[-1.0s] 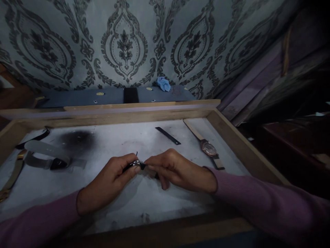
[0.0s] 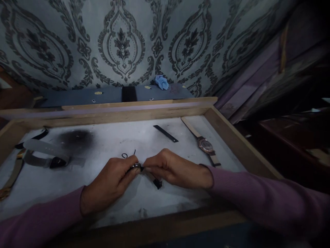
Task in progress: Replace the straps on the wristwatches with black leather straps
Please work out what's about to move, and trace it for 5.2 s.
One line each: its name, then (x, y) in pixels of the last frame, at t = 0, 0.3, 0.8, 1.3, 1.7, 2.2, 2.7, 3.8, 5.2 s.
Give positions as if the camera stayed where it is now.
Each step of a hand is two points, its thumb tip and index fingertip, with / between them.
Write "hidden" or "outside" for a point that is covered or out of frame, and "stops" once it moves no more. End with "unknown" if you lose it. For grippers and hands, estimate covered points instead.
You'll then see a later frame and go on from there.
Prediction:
small silver wristwatch: (136, 166) (135, 163) (134, 161) (134, 161) (135, 161) (134, 161) (137, 163) (135, 159) (134, 152)
short black watch strap with buckle: (152, 178) (151, 177) (150, 171) (152, 168) (153, 162) (156, 159) (152, 151) stops
thin metal pin tool: hidden hidden (146, 162) (147, 159) (150, 155) (156, 146) (152, 154) hidden (153, 160)
left hand: (140, 167)/(134, 178) (140, 165)/(134, 175) (139, 163)/(134, 173) (139, 164)/(134, 173) (139, 166)/(133, 175) (139, 164)/(131, 173) (140, 167)/(138, 175) (136, 162)/(134, 164) (134, 161)/(131, 156)
right hand: (145, 170)/(153, 182) (146, 169)/(157, 179) (145, 164)/(148, 174) (140, 167)/(147, 168) (145, 161)/(148, 163) (151, 155)/(155, 157) (138, 166)/(144, 168) (152, 163)/(139, 165) (151, 161)/(148, 164)

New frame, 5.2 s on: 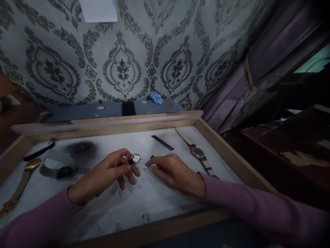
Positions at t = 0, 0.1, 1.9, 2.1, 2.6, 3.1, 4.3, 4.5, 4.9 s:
small silver wristwatch: (136, 158) (137, 160) (136, 170) (138, 163) (137, 164) (136, 162) (143, 156) (146, 160) (140, 162)
thin metal pin tool: (153, 166) (150, 160) (145, 162) (146, 157) (151, 150) (147, 159) hidden hidden hidden
left hand: (137, 166)/(134, 162) (138, 167)/(135, 164) (140, 156)/(144, 162) (144, 166)/(142, 162) (142, 167)/(141, 172) (139, 167)/(137, 173) (148, 157)/(145, 146) (149, 159)/(153, 161) (140, 166)/(142, 167)
right hand: (151, 167)/(148, 170) (142, 164)/(143, 168) (137, 170)/(140, 174) (140, 164)/(145, 166) (142, 154)/(145, 157) (141, 162)/(135, 162) (144, 146)/(146, 154) (143, 150)/(145, 157) (137, 178)/(138, 165)

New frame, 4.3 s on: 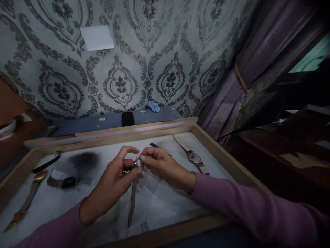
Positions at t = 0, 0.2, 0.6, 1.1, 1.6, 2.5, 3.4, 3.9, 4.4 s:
small silver wristwatch: (138, 164) (140, 168) (136, 170) (131, 171) (132, 170) (132, 169) (132, 166) (133, 167) (133, 168)
left hand: (142, 165)/(141, 155) (143, 166)/(148, 168) (137, 174)/(139, 175) (138, 173)/(137, 174) (137, 169)/(135, 178) (138, 168)/(136, 176) (136, 164)/(135, 171) (138, 165)/(138, 173) (139, 165)/(138, 175)
right hand: (138, 155)/(142, 163) (137, 158)/(141, 165) (133, 185)/(135, 173) (139, 173)/(137, 179) (143, 164)/(139, 168) (144, 164)/(143, 169) (142, 165)/(137, 167) (143, 167)/(137, 170) (147, 173)/(134, 172)

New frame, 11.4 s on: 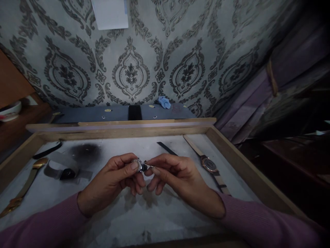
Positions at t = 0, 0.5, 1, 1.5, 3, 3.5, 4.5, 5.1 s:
small silver wristwatch: (138, 165) (137, 166) (138, 167) (138, 167) (139, 170) (141, 175) (142, 175) (142, 172)
thin metal pin tool: (149, 166) (149, 166) (149, 168) (149, 169) (153, 171) (152, 176) (148, 174) (148, 171)
left hand: (143, 163)/(142, 172) (143, 162)/(143, 172) (143, 163)/(144, 172) (145, 165)/(146, 175) (145, 168)/(143, 179) (147, 174)/(146, 186) (149, 172)/(145, 185) (148, 169)/(147, 180)
right hand: (150, 172)/(145, 166) (151, 171)/(145, 167) (151, 173)/(144, 168) (152, 173)/(142, 169) (154, 174)/(150, 178) (156, 178)/(149, 175) (159, 182)/(151, 187) (156, 177)/(149, 184)

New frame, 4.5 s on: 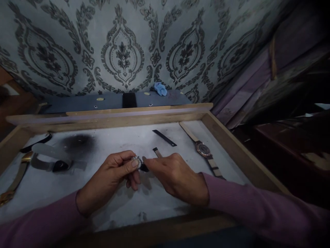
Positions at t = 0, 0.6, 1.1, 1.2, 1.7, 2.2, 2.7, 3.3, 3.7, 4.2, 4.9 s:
small silver wristwatch: (137, 163) (137, 159) (134, 168) (134, 169) (136, 172) (136, 171) (134, 170) (135, 174) (135, 172) stops
thin metal pin tool: (143, 161) (143, 159) (142, 166) (143, 167) (143, 171) stops
left hand: (143, 159)/(140, 171) (142, 156)/(141, 167) (142, 167)/(140, 176) (141, 171)/(138, 179) (142, 174)/(133, 186) (142, 172)/(134, 184) (141, 171)/(136, 184) (143, 178)/(137, 190) (144, 175)/(137, 188) (142, 171)/(137, 183) (143, 173)/(139, 185)
right hand: (154, 168)/(146, 173) (151, 164)/(145, 170) (150, 169)/(150, 178) (150, 170)/(150, 179) (151, 175)/(155, 185) (153, 174)/(154, 183) (147, 174)/(152, 184) (151, 177)/(155, 189) (152, 176)/(154, 187) (147, 175)/(149, 183) (149, 176)/(153, 185)

